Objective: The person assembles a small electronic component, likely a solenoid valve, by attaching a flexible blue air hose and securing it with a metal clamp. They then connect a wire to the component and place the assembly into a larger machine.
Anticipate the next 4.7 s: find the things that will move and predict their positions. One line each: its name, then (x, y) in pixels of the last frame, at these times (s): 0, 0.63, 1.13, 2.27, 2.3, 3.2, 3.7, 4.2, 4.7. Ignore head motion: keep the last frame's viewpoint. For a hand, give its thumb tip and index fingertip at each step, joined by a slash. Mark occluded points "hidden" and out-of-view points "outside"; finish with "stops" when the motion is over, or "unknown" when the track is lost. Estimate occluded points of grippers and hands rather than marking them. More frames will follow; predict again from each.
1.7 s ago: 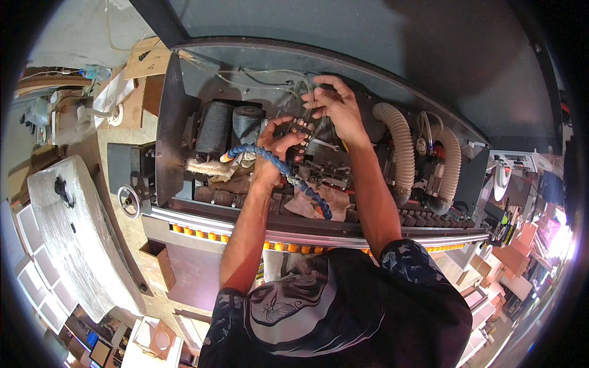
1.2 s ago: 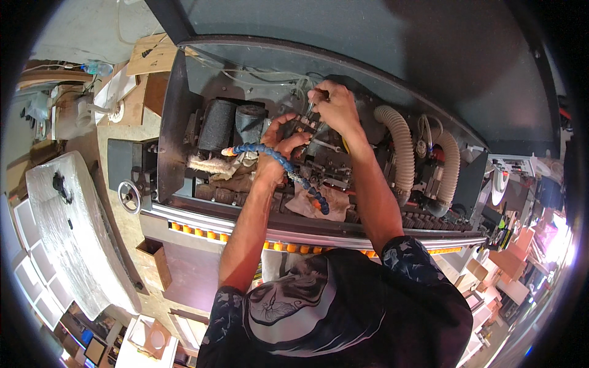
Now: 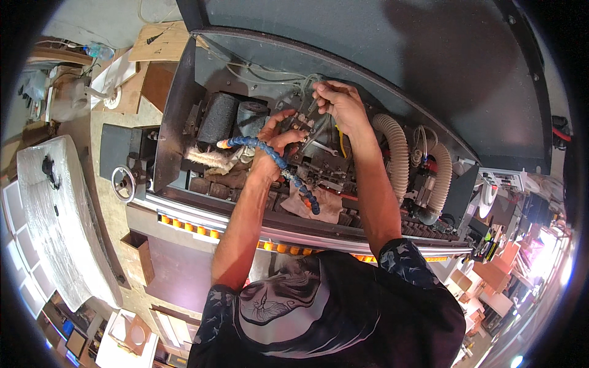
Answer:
black valve block with blue flexible hoses: (296, 132) (300, 135) (299, 141) (314, 179) (314, 179) (306, 184) (298, 181) (294, 157) (278, 169)
left hand: (301, 133)/(294, 113) (302, 134)/(294, 118) (301, 137)/(295, 124) (308, 183)/(300, 151) (309, 184)/(300, 151) (290, 188)/(286, 162) (282, 185)/(283, 159) (285, 156)/(280, 135) (263, 173)/(258, 150)
right hand: (318, 86)/(312, 87) (314, 102)/(307, 93) (323, 112)/(315, 101) (319, 147)/(317, 149) (320, 147)/(317, 149) (315, 156)/(314, 154) (312, 154)/(306, 149) (315, 120)/(322, 113) (307, 114)/(319, 106)

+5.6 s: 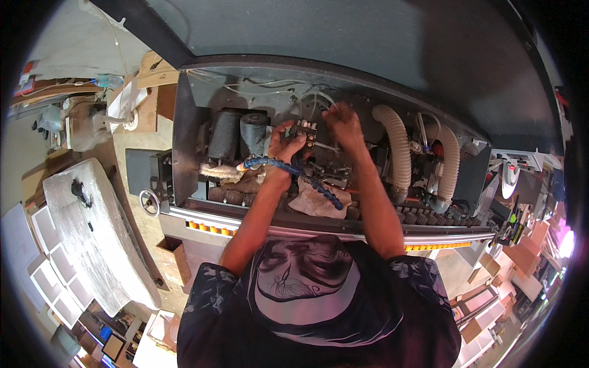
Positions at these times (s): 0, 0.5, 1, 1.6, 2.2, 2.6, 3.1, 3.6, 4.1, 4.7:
small metal bolt: hidden hidden hidden hidden (293, 101) (281, 104) (287, 131) (305, 115) (299, 110) (300, 114)
left hand: (302, 137)/(291, 124) (300, 143)/(292, 130) (289, 157)/(285, 147) (277, 109)/(276, 104) (292, 106)/(292, 95) (283, 107)/(280, 100) (286, 135)/(281, 125) (283, 131)/(279, 93) (280, 123)/(285, 86) (302, 166)/(303, 144)
right hand: (323, 115)/(328, 114) (331, 127)/(338, 112) (322, 141)/(321, 132) (322, 140)/(321, 126) (324, 141)/(324, 125) (331, 138)/(332, 121) (293, 133)/(292, 130) (297, 117)/(298, 113) (301, 115)/(300, 109) (300, 113)/(301, 112)

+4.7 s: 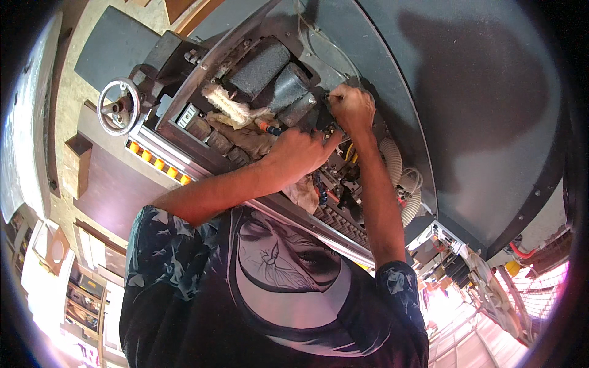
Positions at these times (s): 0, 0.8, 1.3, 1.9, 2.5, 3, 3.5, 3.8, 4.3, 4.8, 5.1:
black valve block with blue flexible hoses: (329, 138) (333, 136) (337, 136) stops
left hand: (312, 152)/(328, 133) (315, 153)/(321, 144) (314, 159)/(332, 136) (318, 161)/(328, 144) (320, 160)/(325, 148) (319, 160)/(325, 148) (320, 159)/(325, 146) (320, 159)/(324, 150) (322, 158)/(332, 138) stops
right hand: (333, 97)/(333, 96) (334, 108)/(332, 101) stops

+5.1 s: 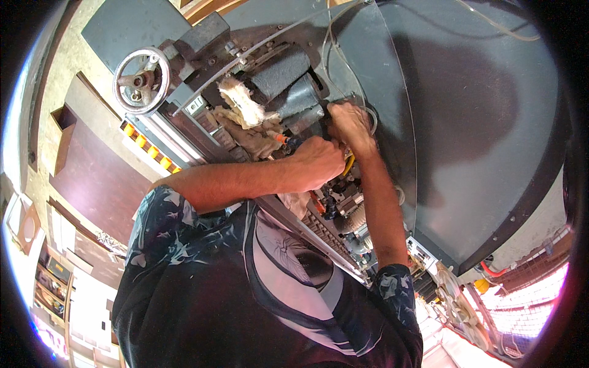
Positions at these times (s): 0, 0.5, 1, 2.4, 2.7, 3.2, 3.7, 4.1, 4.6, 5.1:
small metal bolt: hidden hidden hidden hidden hidden (369, 122) (376, 126) (364, 124) (358, 153) (370, 180)
left hand: (318, 169)/(329, 152) (319, 170)/(324, 159) (318, 171)/(325, 158) (318, 175)/(327, 159) (334, 164)/(332, 130) (376, 124)/(370, 113) (382, 124)/(378, 118) (369, 114)/(371, 122) (361, 153)/(359, 146) (367, 172)/(361, 170)
right hand: (335, 121)/(337, 120) (335, 124)/(336, 122) (334, 124)/(336, 121) (341, 110)/(342, 109) (336, 90)/(333, 92) (368, 128)/(371, 124) (370, 146)/(375, 139) (319, 133)/(324, 124) (326, 138)/(334, 130) (373, 192)/(382, 189)

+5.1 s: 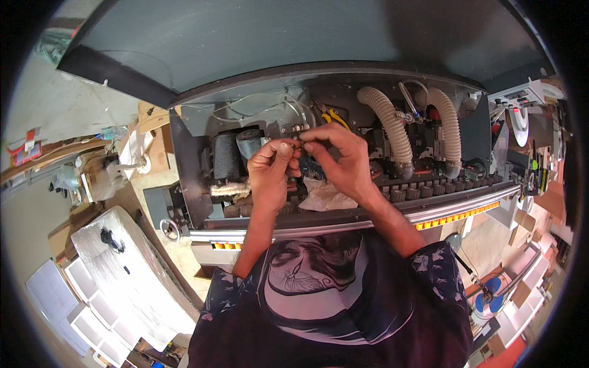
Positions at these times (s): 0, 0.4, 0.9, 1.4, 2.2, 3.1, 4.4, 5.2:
black valve block with blue flexible hoses: (300, 134) (300, 134) (300, 134) (300, 134) (300, 134) (306, 148) stops
small metal bolt: (297, 145) (302, 218) (287, 265) (273, 269) hidden hidden hidden hidden
left hand: (286, 145)/(294, 145) (297, 222)/(298, 210) (281, 268)/(281, 257) (267, 266)/(264, 256) (296, 152)/(292, 146) (309, 164)/(290, 135) stops
right hand: (311, 147)/(307, 139) (311, 220)/(307, 215) (294, 267)/(291, 263) (281, 266)/(272, 269) (331, 149)/(331, 140) (312, 135)/(306, 127) (318, 145)/(304, 133) (322, 143)/(307, 133)

